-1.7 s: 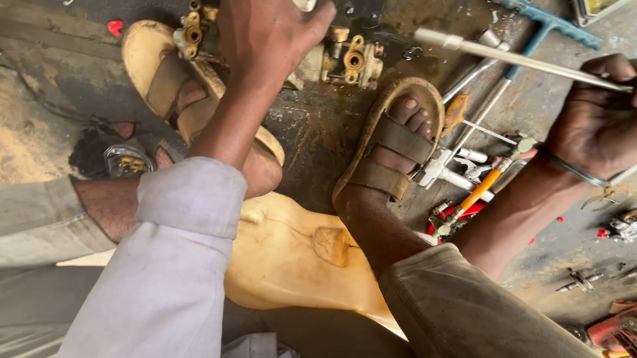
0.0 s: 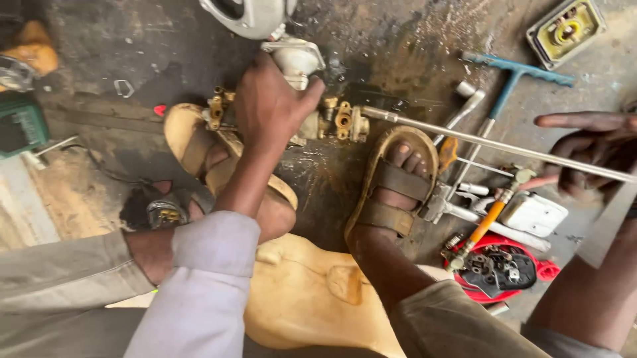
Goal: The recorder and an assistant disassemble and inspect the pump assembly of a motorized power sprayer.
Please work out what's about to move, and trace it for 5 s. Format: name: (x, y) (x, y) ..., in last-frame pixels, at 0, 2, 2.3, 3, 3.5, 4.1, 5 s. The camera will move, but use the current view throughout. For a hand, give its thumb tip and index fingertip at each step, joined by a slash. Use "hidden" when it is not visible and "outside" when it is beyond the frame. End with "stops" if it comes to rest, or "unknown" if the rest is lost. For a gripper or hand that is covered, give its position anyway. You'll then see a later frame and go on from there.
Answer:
silver T-handle socket wrench: hidden hidden hidden (504, 115) (490, 156) (499, 136) (510, 135)
brass and aluminium pump assembly: (295, 111) (315, 77) (309, 51) (304, 87) (301, 91) (291, 90) (290, 95)
left hand: (317, 81)/(276, 70) (334, 78)/(290, 47) (330, 61)/(288, 28) (332, 67)/(290, 53) (326, 66)/(282, 54) (321, 63)/(276, 50) (322, 69)/(279, 61)

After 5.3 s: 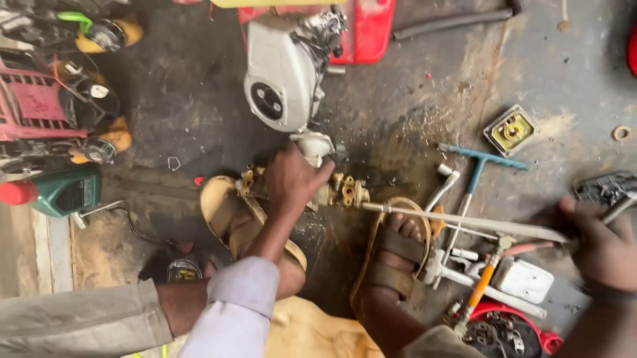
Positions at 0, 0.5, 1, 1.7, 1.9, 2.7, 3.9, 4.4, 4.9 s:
silver T-handle socket wrench: (483, 224) (478, 229) (469, 220) (475, 231) (479, 220) (471, 216) (463, 225) (470, 214) (471, 198)
brass and aluminium pump assembly: (310, 179) (311, 175) (304, 173) (307, 168) (304, 167) stops
right hand: (577, 205)/(548, 219) (598, 212)/(548, 213) (566, 209)/(535, 207) (563, 217)/(513, 228) (562, 212)/(532, 209) (572, 204)/(550, 204) (540, 232)/(536, 233) (531, 197)/(529, 229) (546, 217)/(544, 215)

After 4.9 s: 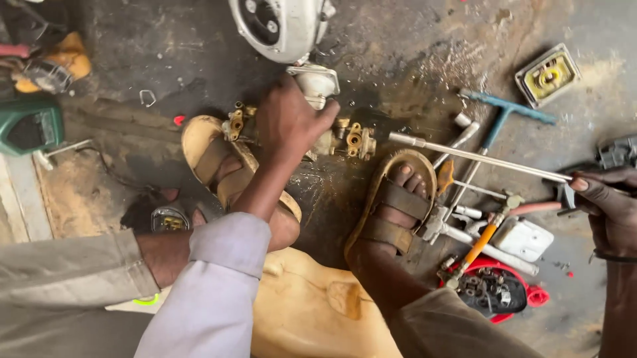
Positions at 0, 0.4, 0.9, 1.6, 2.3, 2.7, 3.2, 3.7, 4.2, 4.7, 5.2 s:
silver T-handle socket wrench: (493, 162) (492, 165) (453, 153) (476, 173) (468, 203) (467, 194) (469, 233) (470, 218) (459, 225) (446, 231) (445, 228)
brass and aluminium pump assembly: (306, 122) (308, 127) (305, 122) (307, 124) (299, 143) (295, 139) (298, 135) (297, 136) (296, 138) (300, 137) (293, 137)
left hand: (333, 105)/(297, 95) (335, 108)/(295, 94) (332, 109)/(297, 95) (329, 116)/(296, 104) (326, 135)/(289, 116) (321, 128)/(286, 110) (320, 121)/(285, 103) (320, 121)/(284, 102) (319, 123)/(283, 103) (320, 131)/(284, 106) (319, 129)/(283, 108)
right hand: (576, 185)/(574, 183) (546, 177)/(572, 163) (523, 152)/(571, 145) (579, 208)/(583, 180) (544, 214)/(535, 215) (543, 205)/(527, 206) (510, 257)/(519, 253) (523, 238)/(527, 220) (515, 242)/(505, 226) (509, 247)/(519, 261) (502, 231)/(497, 243)

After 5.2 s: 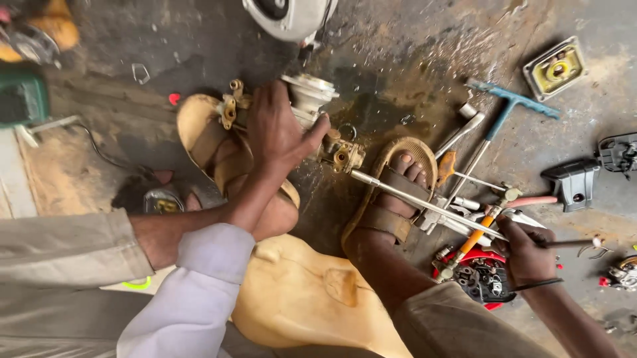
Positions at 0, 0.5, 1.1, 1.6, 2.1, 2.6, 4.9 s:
silver T-handle socket wrench: (448, 214) (496, 221) (568, 239) (565, 236) (544, 210) (563, 227) (563, 227)
brass and aluminium pump assembly: (297, 124) (305, 127) (356, 166) (376, 131) (374, 126) (379, 125) (345, 141)
left hand: (323, 115)/(286, 93) (327, 123)/(290, 96) (350, 210)/(361, 204) (336, 173)/(375, 169) (347, 173)/(384, 166) (363, 176)/(394, 164) (345, 155)/(325, 102)
right hand: (505, 216)/(499, 228) (552, 250)/(544, 264) (564, 288)/(550, 294) (531, 279)/(524, 289) (474, 251)/(459, 248) (518, 311)/(507, 307) (415, 266)/(421, 262)

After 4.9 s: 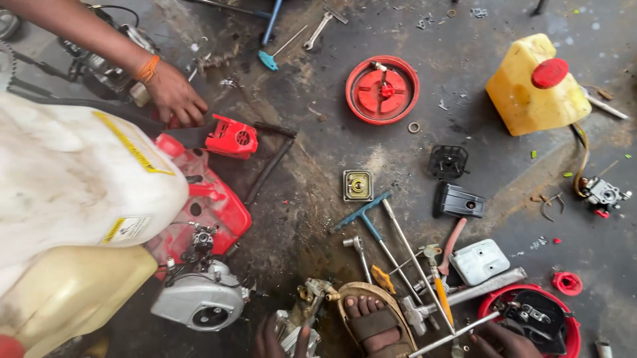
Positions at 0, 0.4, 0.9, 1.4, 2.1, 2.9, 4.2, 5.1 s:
brass and aluminium pump assembly: (301, 323) (301, 311) (290, 316) (290, 316) (293, 318) (295, 318) (289, 316) (294, 302)
black plastic housing with metal fittings: (533, 318) (533, 318) (533, 318) (533, 318) (533, 318) (533, 318) (533, 318) (561, 277)
left hand: (306, 330)/(272, 316) (309, 317)/(280, 300) (289, 314)/(268, 302) (290, 316)/(273, 308) (293, 317)/(276, 310) (296, 316)/(281, 309) (291, 312)/(276, 306) (290, 297)/(279, 296)
right hand: (474, 342)/(476, 333) (475, 335)/(477, 325) (475, 315)/(480, 308) (472, 315)/(477, 311) (464, 314)/(470, 311) (462, 319)/(468, 312) (476, 292)/(473, 304) (547, 271)/(564, 257)

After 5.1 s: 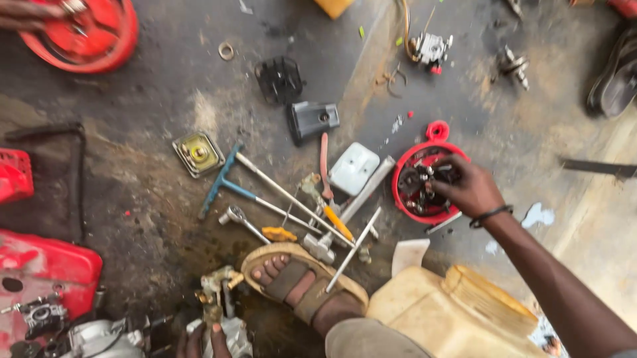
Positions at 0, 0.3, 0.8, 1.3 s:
brass and aluminium pump assembly: (219, 326) (223, 344) (223, 349) (221, 354)
black plastic housing with metal fittings: (441, 179) (437, 188) (438, 196) (427, 201)
left hand: (212, 326)/(199, 330) (209, 341)/(202, 343) (217, 345)/(202, 347) (217, 350)/(201, 355)
right hand: (430, 187)/(439, 166) (440, 175)/(447, 162) (446, 181)/(456, 172) (406, 203)/(413, 186)

